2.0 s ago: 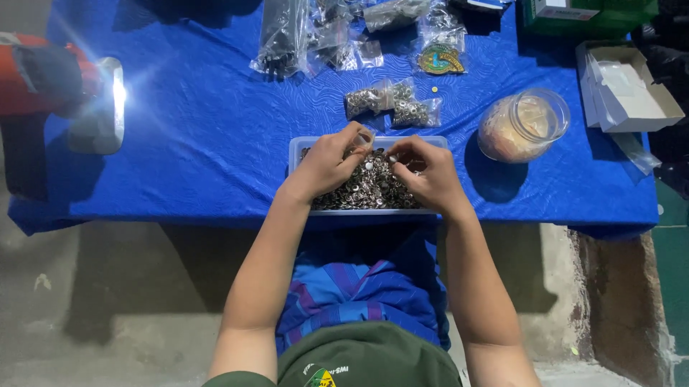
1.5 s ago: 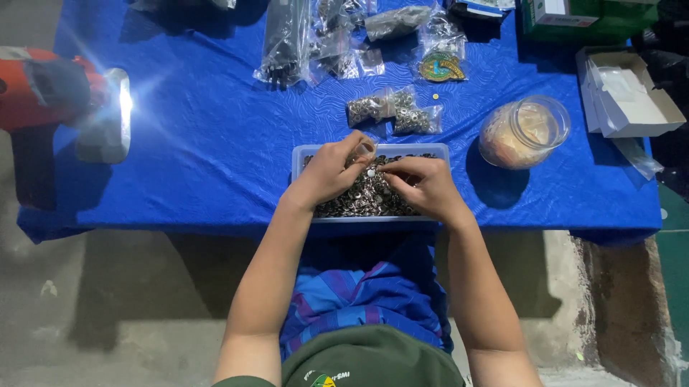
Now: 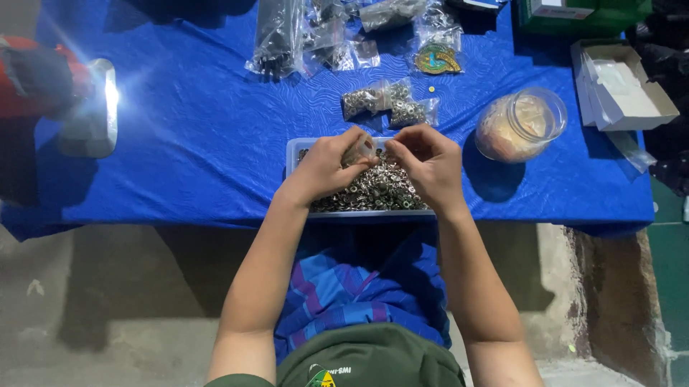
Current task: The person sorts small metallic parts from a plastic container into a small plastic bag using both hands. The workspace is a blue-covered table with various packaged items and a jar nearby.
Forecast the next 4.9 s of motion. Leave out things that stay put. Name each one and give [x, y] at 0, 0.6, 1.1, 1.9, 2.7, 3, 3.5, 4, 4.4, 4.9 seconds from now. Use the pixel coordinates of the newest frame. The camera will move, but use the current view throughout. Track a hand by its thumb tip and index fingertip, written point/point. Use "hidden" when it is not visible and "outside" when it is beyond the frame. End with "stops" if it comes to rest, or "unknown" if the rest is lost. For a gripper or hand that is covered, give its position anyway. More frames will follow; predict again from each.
small clear plastic bag: [361, 151] [361, 153] [354, 137] [357, 141] [358, 143] [360, 143] [360, 145] [362, 147] [363, 147] [367, 160]
left hand: [375, 166]/[368, 149] [373, 170]/[369, 150] [373, 143]/[368, 137] [370, 151]/[367, 144] [370, 153]/[366, 146] [370, 154]/[367, 148] [371, 156]/[366, 146] [372, 166]/[371, 149] [368, 159]/[372, 142] [372, 176]/[376, 154]
right hand: [388, 140]/[391, 135] [380, 146]/[375, 129] [413, 158]/[398, 152] [396, 167]/[394, 159] [395, 168]/[396, 163] [398, 170]/[394, 163] [397, 173]/[395, 166] [394, 168]/[395, 166] [394, 171]/[390, 169] [396, 162]/[385, 151]

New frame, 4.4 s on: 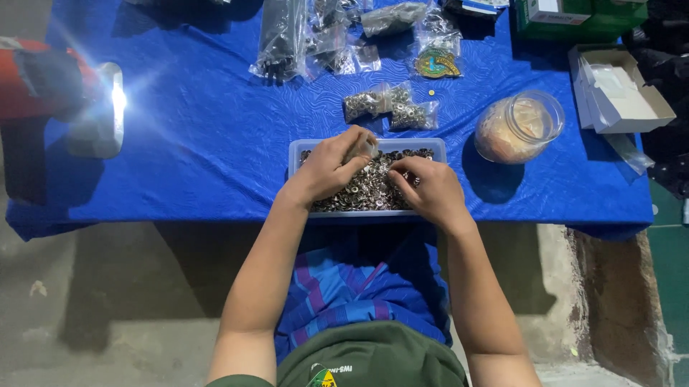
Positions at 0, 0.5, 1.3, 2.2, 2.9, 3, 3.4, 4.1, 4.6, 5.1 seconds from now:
small clear plastic bag: [363, 148] [367, 161] [360, 171] [364, 156] [364, 151] [365, 152] [366, 157] [373, 164] [405, 164] [434, 147]
left hand: [368, 160]/[372, 144] [372, 177]/[376, 156] [382, 189]/[381, 168] [376, 167]/[372, 157] [378, 163]/[372, 149] [379, 164]/[374, 151] [378, 172]/[376, 152] [379, 177]/[377, 164] [393, 136]/[389, 152] [395, 182]/[402, 172]
right hand: [394, 172]/[390, 170] [396, 163]/[384, 152] [374, 180]/[365, 174] [393, 174]/[388, 168] [387, 182]/[387, 178] [387, 174]/[388, 167] [393, 168]/[395, 161] [401, 168]/[398, 152] [404, 156]/[397, 148] [428, 148]/[427, 150]

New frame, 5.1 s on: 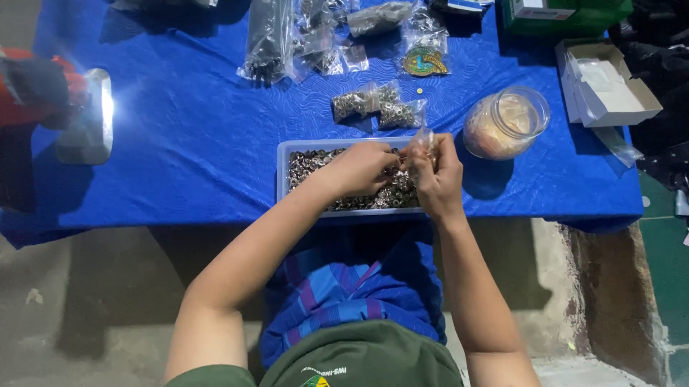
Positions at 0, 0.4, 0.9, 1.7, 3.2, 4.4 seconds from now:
small clear plastic bag: [421, 145] [418, 148] [413, 151] [399, 163] stops
left hand: [385, 181]/[392, 171] [387, 177]/[388, 174] [382, 177]/[386, 171] [366, 168]/[369, 162] [361, 174]/[365, 163] [360, 178]/[360, 170]
right hand: [415, 146]/[415, 148] [413, 148]/[407, 138] [401, 154]/[410, 146] [379, 170]/[396, 160] [380, 176]/[397, 163] [386, 169]/[402, 156]

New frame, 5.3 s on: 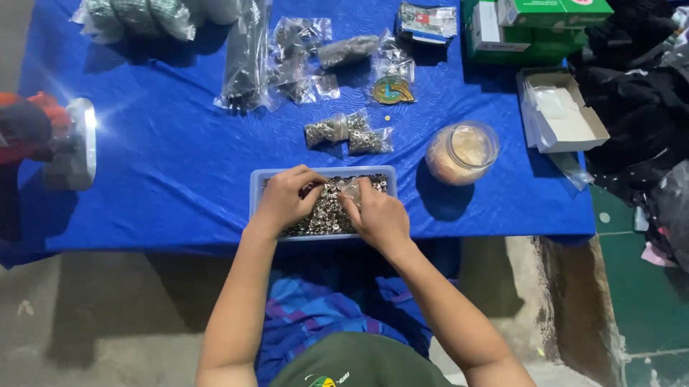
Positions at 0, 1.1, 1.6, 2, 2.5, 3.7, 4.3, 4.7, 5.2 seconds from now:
small clear plastic bag: [351, 191] [360, 186] [355, 188] [354, 189] [369, 182] [351, 188] stops
left hand: [322, 188]/[325, 183] [325, 194]/[327, 186] [324, 192]/[323, 185] [323, 190]/[323, 185] [324, 195]/[327, 190] [333, 204]/[333, 188] [322, 191]/[331, 182] stops
right hand: [345, 201]/[358, 187] [344, 193]/[362, 181] [344, 200]/[359, 185] [342, 203]/[357, 188] [352, 182]/[362, 171] [345, 198]/[349, 179] [348, 195]/[352, 179] [348, 195]/[355, 181] [347, 200]/[354, 185]

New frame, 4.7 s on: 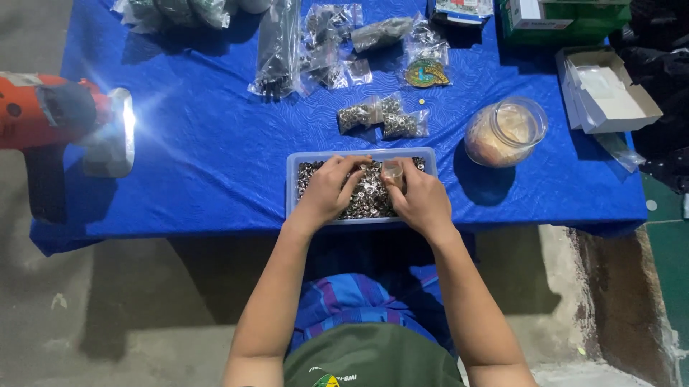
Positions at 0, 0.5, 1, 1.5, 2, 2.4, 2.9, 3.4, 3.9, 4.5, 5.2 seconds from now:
small clear plastic bag: [392, 172] [388, 174] [388, 174] [387, 180] [386, 184] [386, 177] [387, 183] [395, 172] [431, 176] [413, 173] [395, 173]
left hand: [362, 174]/[369, 165] [362, 178]/[372, 166] [362, 179]/[371, 172] [371, 184]/[375, 166] [375, 190]/[383, 171] [360, 174]/[369, 164] [381, 180]/[388, 173] [391, 162]/[391, 155] [403, 193]/[412, 182] [383, 188]/[386, 184] [375, 183]/[373, 181]
right hand: [386, 182]/[395, 168] [384, 187]/[394, 172] [383, 186]/[395, 172] [379, 190]/[381, 178] [378, 191]/[376, 183] [378, 191]/[387, 169] [377, 194]/[382, 169] [385, 186]/[396, 164] [417, 164]/[424, 168] [397, 171]/[407, 166] [387, 185]/[396, 176]

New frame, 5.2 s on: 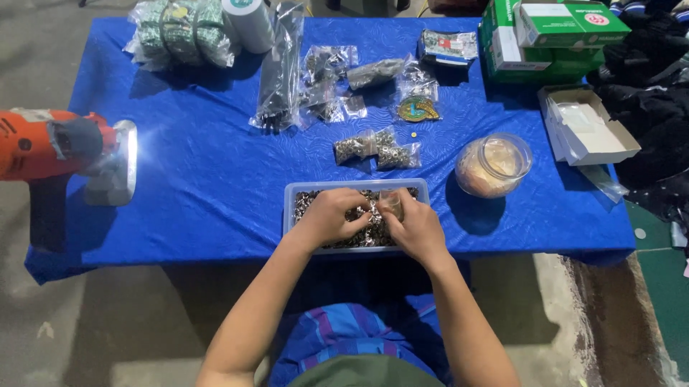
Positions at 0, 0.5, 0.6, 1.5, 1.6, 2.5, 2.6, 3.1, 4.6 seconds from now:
small clear plastic bag: [390, 203] [382, 209] [382, 208] [425, 203] [424, 206] [406, 193] [400, 198] stops
left hand: [371, 213]/[368, 211] [372, 201]/[374, 198] [374, 204]/[374, 200] [387, 228]/[401, 214] [386, 227]/[402, 215] [376, 218]/[386, 214] [375, 217]/[389, 215] [372, 221]/[384, 204] [374, 218]/[381, 209]
right hand: [382, 215]/[390, 206] [376, 223]/[388, 208] [375, 224]/[386, 208] [426, 198]/[418, 189] [408, 196]/[408, 199] [399, 204]/[396, 178] [396, 200]/[389, 185] [397, 200]/[392, 193] [391, 198]/[391, 195]

